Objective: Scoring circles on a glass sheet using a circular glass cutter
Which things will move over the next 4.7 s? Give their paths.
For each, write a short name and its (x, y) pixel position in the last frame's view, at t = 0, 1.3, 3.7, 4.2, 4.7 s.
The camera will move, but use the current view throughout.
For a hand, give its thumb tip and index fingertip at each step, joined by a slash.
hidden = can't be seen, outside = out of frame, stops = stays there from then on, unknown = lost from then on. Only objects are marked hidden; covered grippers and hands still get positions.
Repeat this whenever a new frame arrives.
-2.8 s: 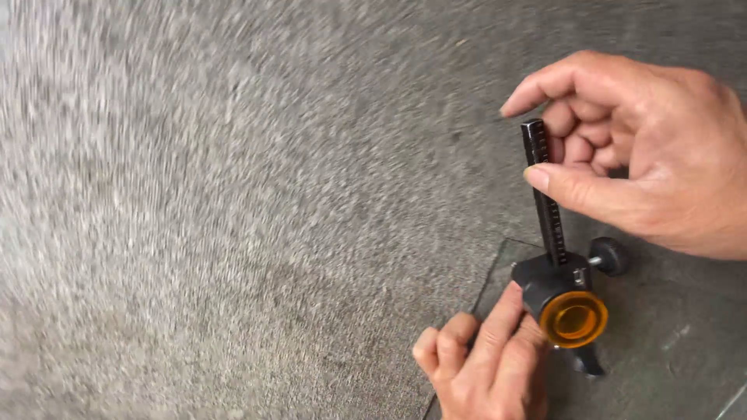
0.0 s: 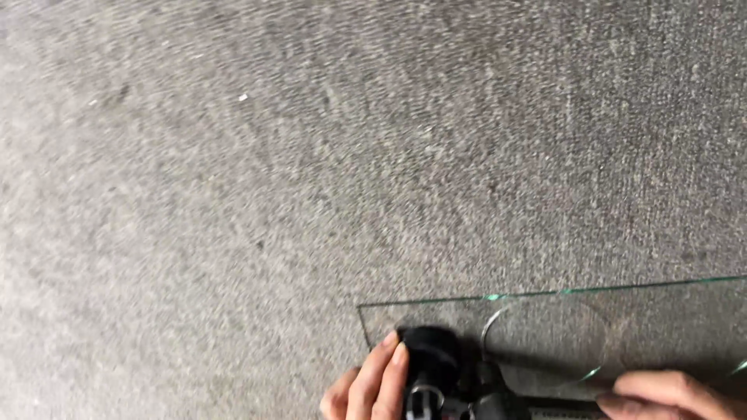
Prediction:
black circular glass cutter with orange cap: (473, 394) outside (479, 404) (481, 375) (484, 317)
left hand: (419, 395)/(395, 349) (440, 399)/(384, 340) unknown
right hand: outside/(602, 402) outside outside unknown

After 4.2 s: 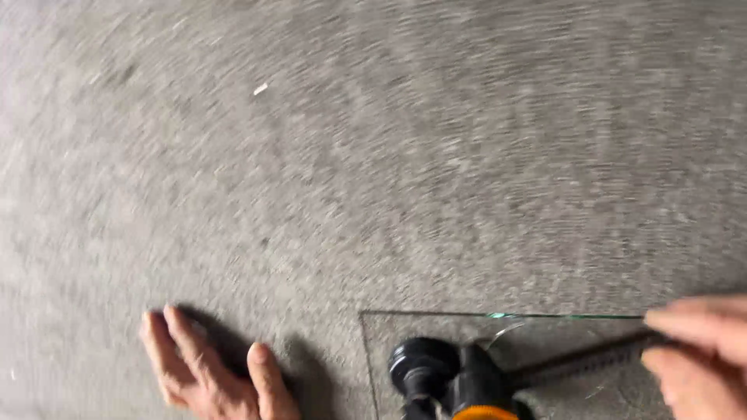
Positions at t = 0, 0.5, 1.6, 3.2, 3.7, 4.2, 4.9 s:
black circular glass cutter with orange cap: (490, 371) (628, 341) (579, 368) (685, 327) (674, 340) (610, 394) outside
left hand: (267, 351)/(175, 315) (497, 236)/(440, 123) outside unknown

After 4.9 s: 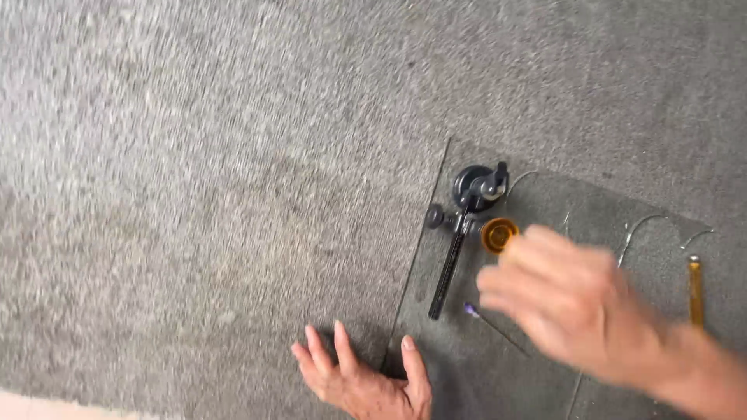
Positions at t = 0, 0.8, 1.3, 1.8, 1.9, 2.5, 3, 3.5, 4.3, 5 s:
black circular glass cutter with orange cap: (476, 216) (462, 177) (487, 156) (499, 166) (498, 168) (505, 183) (505, 189) (496, 196) (479, 197) (529, 225)
left hand: (407, 338)/(335, 327) (398, 346)/(325, 332) (406, 347)/(326, 332) (410, 347)/(330, 334) (411, 347)/(330, 334) (414, 344)/(334, 330) (415, 343)/(335, 326) (459, 298)/(388, 265) (478, 225)/(478, 172) (525, 246)/(506, 215)
right hand: (479, 288)/(495, 294) (414, 180)/(439, 152) (473, 126)/(529, 84) (517, 135)/(571, 116) (518, 140)/(575, 122) (535, 164)/(588, 159) (520, 187)/(584, 193) (519, 200)/(568, 219) (454, 190)/(468, 178) (690, 330)/(728, 334)

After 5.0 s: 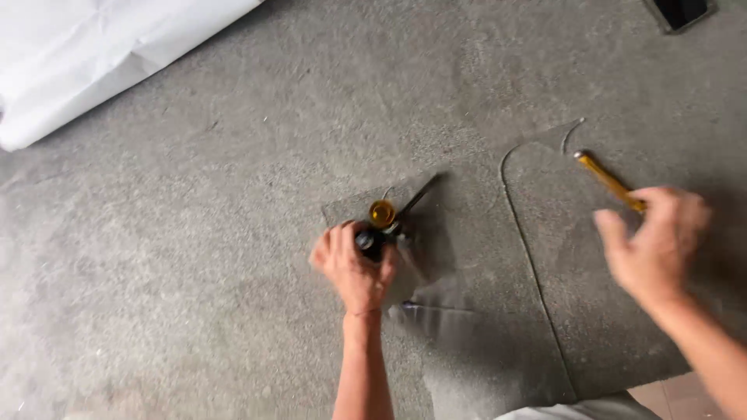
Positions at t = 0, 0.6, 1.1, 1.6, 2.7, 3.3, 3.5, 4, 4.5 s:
black circular glass cutter with orange cap: (386, 225) (237, 308) (243, 296) (239, 302) (538, 301) (516, 238) (516, 235) (510, 231) (500, 268)
yellow pen-style glass cutter: (619, 190) (456, 225) (404, 223) (526, 196) (655, 213) stops
left hand: (389, 242)/(365, 229) (260, 312)/(241, 317) (265, 305)/(238, 308) (257, 306)/(233, 311) (524, 326)/(522, 309) (511, 244)/(497, 218) (510, 245)/(482, 212) (499, 233)/(466, 214) (452, 285)/(453, 271)
right hand: (597, 211)/(632, 195) (483, 242)/(479, 228) (418, 247)/(421, 236) (529, 228)/(540, 221) (592, 249)/(573, 259) (572, 217)/(573, 218) (578, 215)/(578, 218) (577, 217)/(579, 210) (579, 240)/(579, 230)

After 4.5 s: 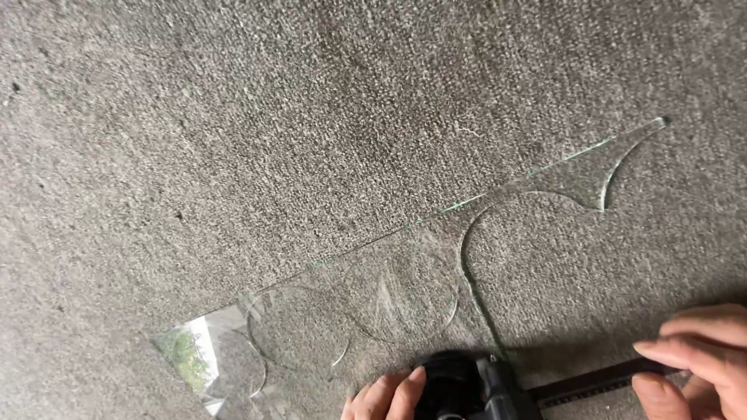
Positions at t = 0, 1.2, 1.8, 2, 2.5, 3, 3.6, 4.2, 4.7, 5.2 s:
black circular glass cutter with orange cap: (496, 394) (512, 399) outside outside outside outside (485, 410) (492, 399) (489, 405) (423, 400)
left hand: (423, 398)/(424, 373) outside/(456, 387) outside/(430, 405) outside/(410, 410) (423, 395)/(420, 384) outside/(437, 398) (405, 385)/outside unknown
right hand: (645, 366)/(648, 344) (602, 276)/(622, 238) (688, 356)/(701, 323) (684, 377)/(682, 346) (679, 385)/(673, 357) (717, 405)/(696, 381) (682, 390)/(667, 386) (680, 379)/(662, 374) (649, 319)/(645, 299) (368, 231)/(371, 230)

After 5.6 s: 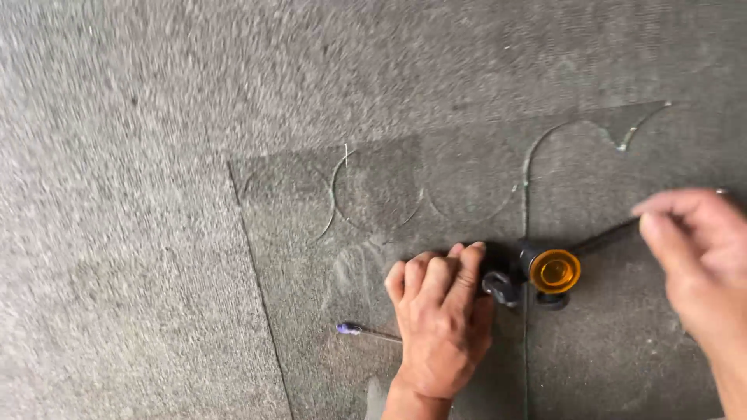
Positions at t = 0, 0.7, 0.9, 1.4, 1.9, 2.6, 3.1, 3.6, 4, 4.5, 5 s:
black circular glass cutter with orange cap: (539, 267) (538, 287) (516, 290) (510, 283) (541, 286) (530, 274) (539, 286) stops
thin swab with purple tip: (385, 336) (385, 336) (385, 336) (385, 336) (385, 336) (404, 342) (466, 322) (519, 305) (487, 341) (475, 324) (539, 283)
left hand: (481, 289)/(479, 244) (495, 301)/(489, 246) (498, 299)/(486, 247) (498, 311)/(490, 254) (462, 364)/(429, 328) (361, 348)/(369, 339) outside (238, 313)/(177, 306) (219, 302)/(151, 286) (209, 312)/(143, 281) (213, 313)/(145, 285)
right hand: (646, 217)/(640, 211) (637, 288)/(650, 280) (519, 325)/(521, 279) (496, 292)/(530, 295) (658, 306)/(652, 302) (643, 317)/(655, 307) outside (537, 350)/(529, 346) (500, 389)/(491, 380) (483, 371)/(475, 367) (599, 339)/(587, 339)

